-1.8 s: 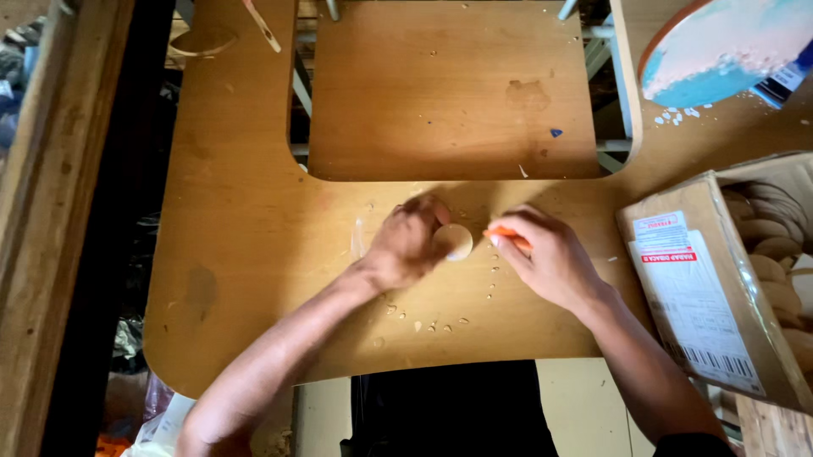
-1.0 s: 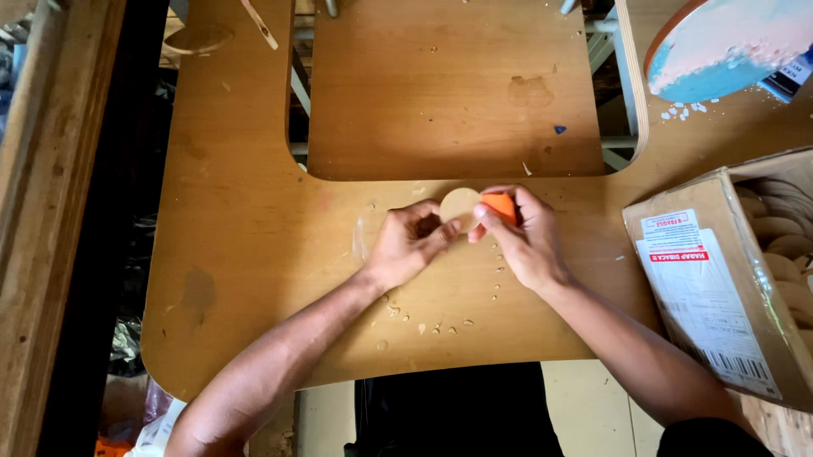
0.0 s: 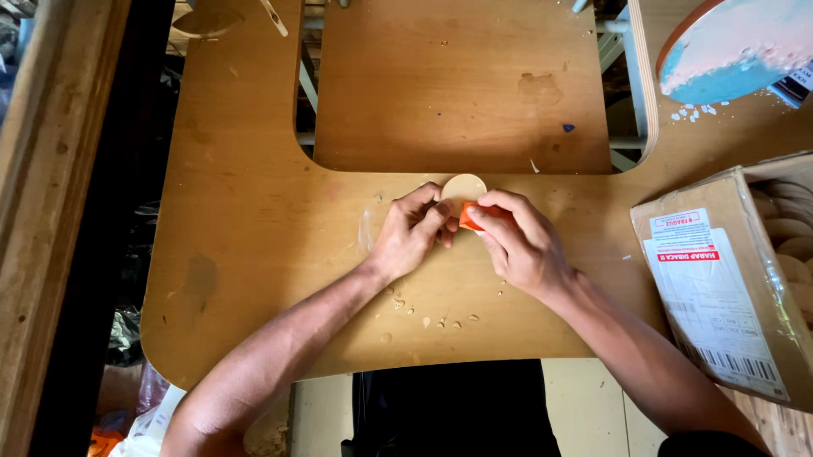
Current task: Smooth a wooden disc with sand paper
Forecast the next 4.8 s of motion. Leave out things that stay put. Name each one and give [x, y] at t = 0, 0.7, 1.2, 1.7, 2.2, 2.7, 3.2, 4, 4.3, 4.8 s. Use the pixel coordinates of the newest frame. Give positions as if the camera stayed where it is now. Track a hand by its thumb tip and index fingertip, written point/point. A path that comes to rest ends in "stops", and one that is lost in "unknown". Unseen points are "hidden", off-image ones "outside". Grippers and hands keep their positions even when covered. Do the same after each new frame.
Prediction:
round wooden disc: [462, 196] [463, 206] [464, 210] [468, 217] [472, 213] [472, 214] [467, 217] [460, 216] stops
folded orange sandpaper: [480, 216] [488, 216] [495, 206] [489, 213] [481, 219] [484, 233] [478, 250] [490, 233] stops
left hand: [448, 204]/[448, 216] [450, 212]/[454, 222] [450, 213]/[458, 218] [458, 216]/[465, 224] [459, 217]/[467, 227] [457, 216]/[465, 230] [449, 220]/[460, 226] [446, 220]/[454, 224] [449, 224]/[457, 225] [454, 228]/[455, 227]
right hand: [480, 226]/[471, 211] [488, 220]/[476, 210] [492, 212]/[479, 202] [487, 218]/[473, 212] [481, 222]/[470, 214] [482, 234]/[470, 229] [477, 244]/[464, 244] [494, 232]/[479, 231] stops

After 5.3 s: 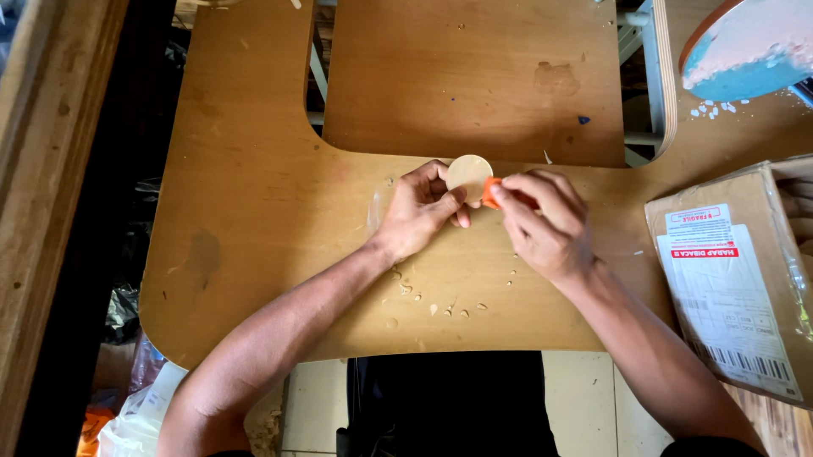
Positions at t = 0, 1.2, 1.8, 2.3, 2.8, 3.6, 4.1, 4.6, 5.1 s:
round wooden disc: [469, 179] [471, 182] [468, 181] [468, 186] [467, 190] [463, 192] [464, 195] [463, 196] [468, 203]
folded orange sandpaper: [503, 193] [499, 200] [504, 193] [502, 203] [503, 200] [489, 217] [487, 221] stops
right hand: [506, 194]/[492, 190] [501, 198]/[489, 197] [507, 195]/[494, 190] [505, 204]/[490, 198] [505, 201]/[492, 196] [493, 216]/[478, 212] [488, 219]/[476, 217] stops

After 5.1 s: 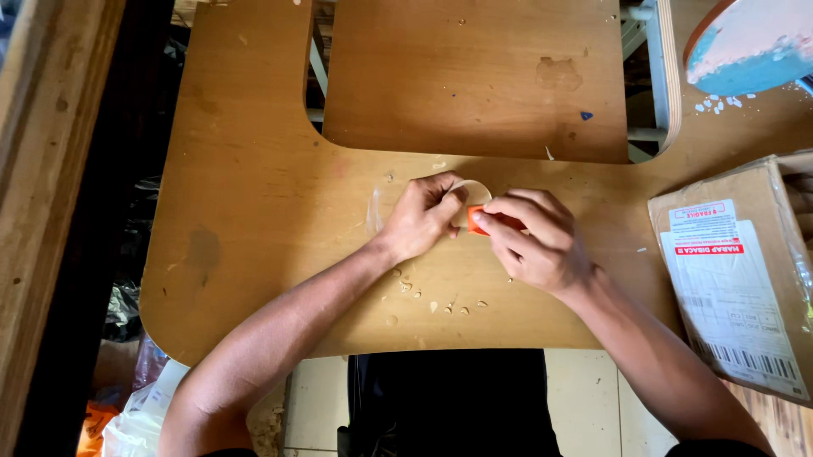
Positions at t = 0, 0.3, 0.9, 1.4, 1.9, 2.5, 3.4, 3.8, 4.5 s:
round wooden disc: [469, 199] [473, 206] [475, 205] [476, 202] [474, 184] stops
folded orange sandpaper: [488, 220] [498, 194] [490, 196] [491, 191] [499, 195] [503, 190] [499, 203] [503, 186] [495, 208]
right hand: [490, 216]/[479, 215] [500, 197]/[487, 194] [498, 199]/[483, 192] [499, 193]/[485, 188] [496, 198]/[482, 197] [505, 202]/[484, 188] [493, 217]/[478, 201] [498, 204]/[483, 184] [491, 220]/[475, 205]

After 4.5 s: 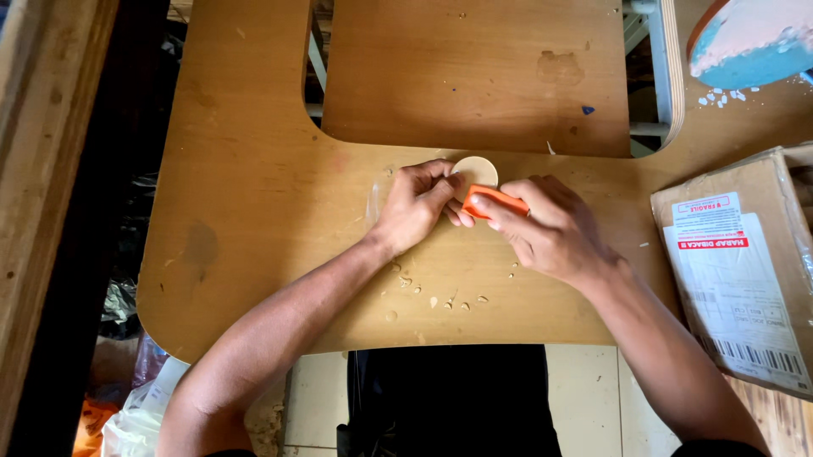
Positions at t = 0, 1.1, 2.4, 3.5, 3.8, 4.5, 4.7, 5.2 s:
folded orange sandpaper: [495, 202] [495, 206] [494, 190] [506, 178] [494, 203] [502, 189] [510, 186] [501, 195]
right hand: [492, 213]/[475, 199] [493, 221]/[475, 203] [500, 205]/[490, 190] [497, 198]/[489, 182] [487, 215]/[476, 209] [499, 200]/[489, 191] [501, 197]/[490, 187] [498, 203]/[490, 199]

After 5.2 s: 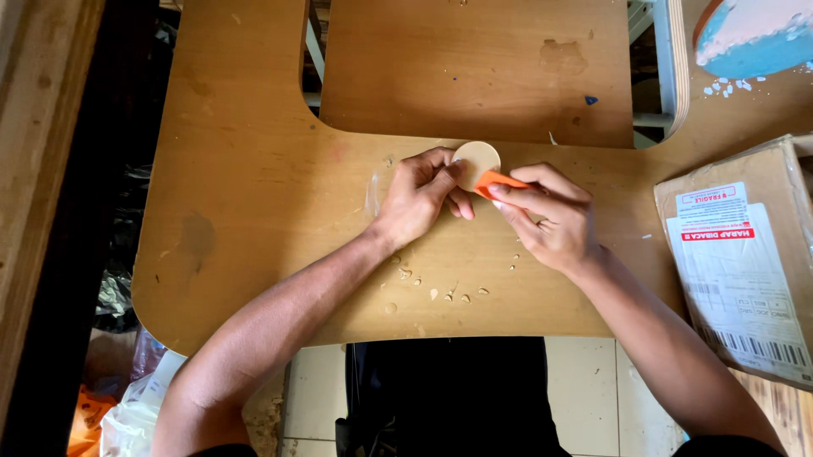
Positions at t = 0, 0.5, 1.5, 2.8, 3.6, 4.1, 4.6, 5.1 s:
folded orange sandpaper: [503, 185] [511, 175] [516, 172] [516, 175] [505, 189] [505, 188] [510, 180] [518, 177]
right hand: [500, 194]/[491, 189] [507, 187]/[498, 180] [514, 185]/[504, 179] [508, 187]/[502, 180] [498, 196]/[488, 187] [498, 196]/[487, 185] [503, 190]/[492, 180] [508, 187]/[499, 179]

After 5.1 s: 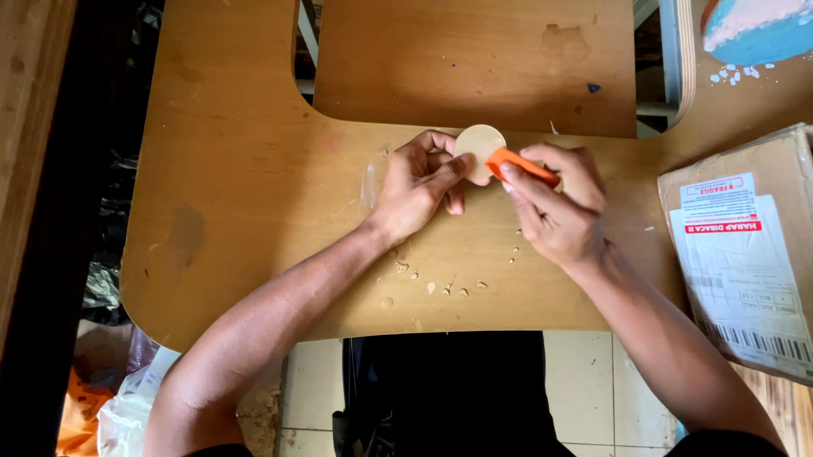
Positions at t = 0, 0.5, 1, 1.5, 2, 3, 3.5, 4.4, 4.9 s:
round wooden disc: [480, 152] [478, 157] [478, 168] [480, 173] [483, 181] [484, 179] [483, 157] stops
folded orange sandpaper: [521, 168] [515, 170] [521, 168] [521, 162] [517, 166] [516, 164] [526, 161] [510, 178] [508, 179]
left hand: [468, 157]/[466, 154] [466, 157]/[472, 151] [463, 158]/[476, 150] [470, 161]/[482, 155] [480, 166]/[491, 159] [479, 166]/[489, 161] [468, 156]/[476, 155] [466, 159]/[469, 157] [469, 163]/[475, 160]

